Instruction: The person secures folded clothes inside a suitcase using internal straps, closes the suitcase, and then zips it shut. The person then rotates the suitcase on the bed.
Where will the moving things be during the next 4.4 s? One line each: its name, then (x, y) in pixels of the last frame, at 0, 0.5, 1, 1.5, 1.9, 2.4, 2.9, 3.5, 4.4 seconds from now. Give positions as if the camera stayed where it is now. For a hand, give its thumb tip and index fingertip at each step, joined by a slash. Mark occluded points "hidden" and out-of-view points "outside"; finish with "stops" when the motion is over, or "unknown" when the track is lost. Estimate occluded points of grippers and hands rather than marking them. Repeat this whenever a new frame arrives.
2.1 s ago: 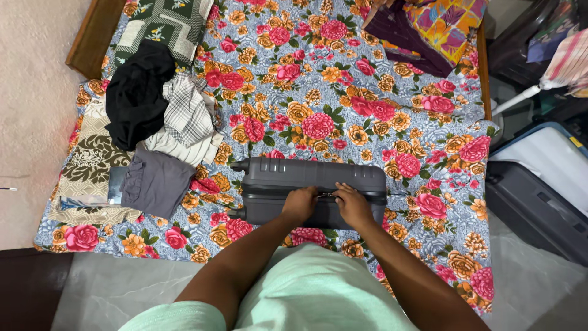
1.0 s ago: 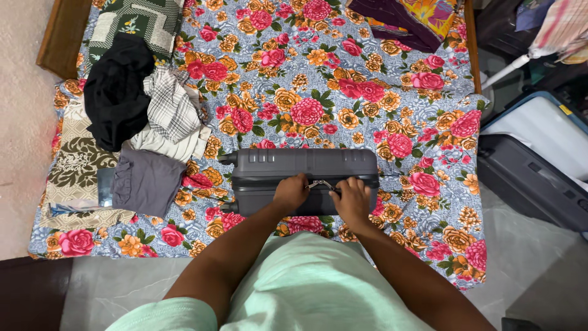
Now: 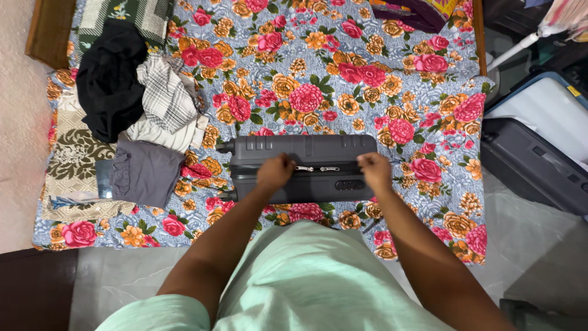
dark gray hard-shell suitcase: (304, 169) (305, 165) (305, 169) (302, 164) (302, 165) (303, 168) (305, 167) (312, 162) (315, 164)
left hand: (293, 163)/(287, 164) (300, 170)/(300, 160) (303, 172)/(305, 163) (316, 173)/(314, 171) (344, 171)/(339, 170) (341, 172)/(338, 174) (344, 173)/(350, 174) (345, 175)/(355, 175) (348, 176)/(354, 176)
right hand: (359, 158)/(360, 160) (348, 173)/(353, 163) (330, 171)/(333, 170) (355, 168)/(356, 169) (352, 171)/(352, 170) (346, 174)/(347, 173) (356, 175)/(358, 174) (364, 188)/(370, 181) (361, 190)/(371, 178)

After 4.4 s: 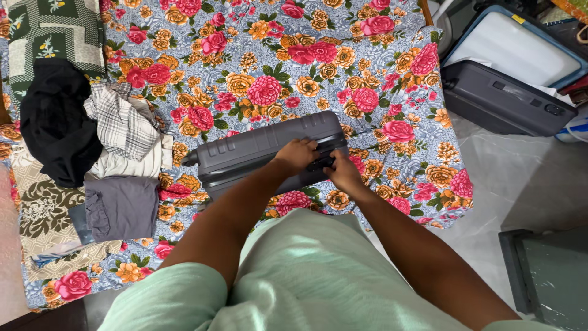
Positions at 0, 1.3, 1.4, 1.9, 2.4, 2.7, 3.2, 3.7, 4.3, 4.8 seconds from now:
right hand: (325, 170)/(332, 156) (328, 162)/(334, 159) (328, 161)/(334, 159) (328, 164)/(334, 162) (326, 163)/(333, 161) (326, 164)/(332, 162) (328, 163)/(333, 160) (330, 162)/(342, 149) stops

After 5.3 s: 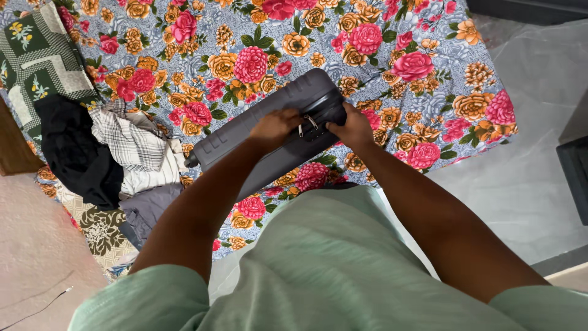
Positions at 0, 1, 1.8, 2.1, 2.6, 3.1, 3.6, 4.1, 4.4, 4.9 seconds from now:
left hand: (290, 130)/(304, 122) (298, 133)/(303, 132) (300, 137)/(302, 136) (303, 127)/(311, 123) (303, 127)/(307, 126) (303, 130)/(305, 131) (311, 133)/(307, 132) stops
right hand: (328, 127)/(342, 107) (325, 129)/(338, 109) (323, 131)/(340, 108) (324, 130)/(340, 106) (324, 131)/(339, 108) (326, 133)/(338, 116) stops

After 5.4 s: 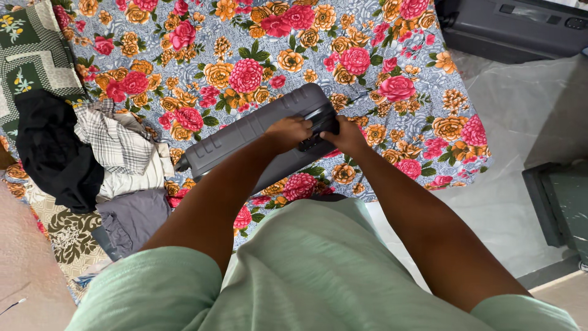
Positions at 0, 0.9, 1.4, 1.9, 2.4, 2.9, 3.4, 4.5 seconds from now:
right hand: (321, 137)/(334, 122) (321, 140)/(331, 124) (318, 141)/(334, 122) (318, 138)/(334, 121) (318, 136)/(332, 121) (319, 138)/(333, 122) (311, 153)/(337, 113) (318, 147)/(333, 116)

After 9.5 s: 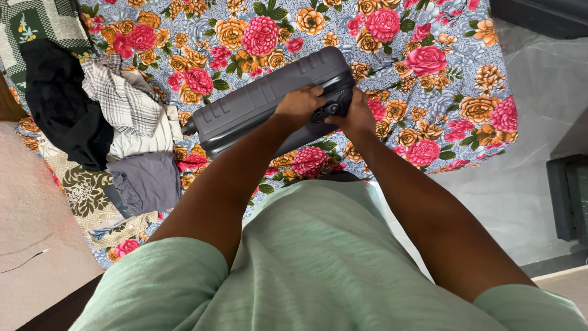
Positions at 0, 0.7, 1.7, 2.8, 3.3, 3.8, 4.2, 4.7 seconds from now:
right hand: (327, 123)/(356, 87) (328, 123)/(356, 87) (336, 112)/(355, 89) (337, 109)/(354, 88) stops

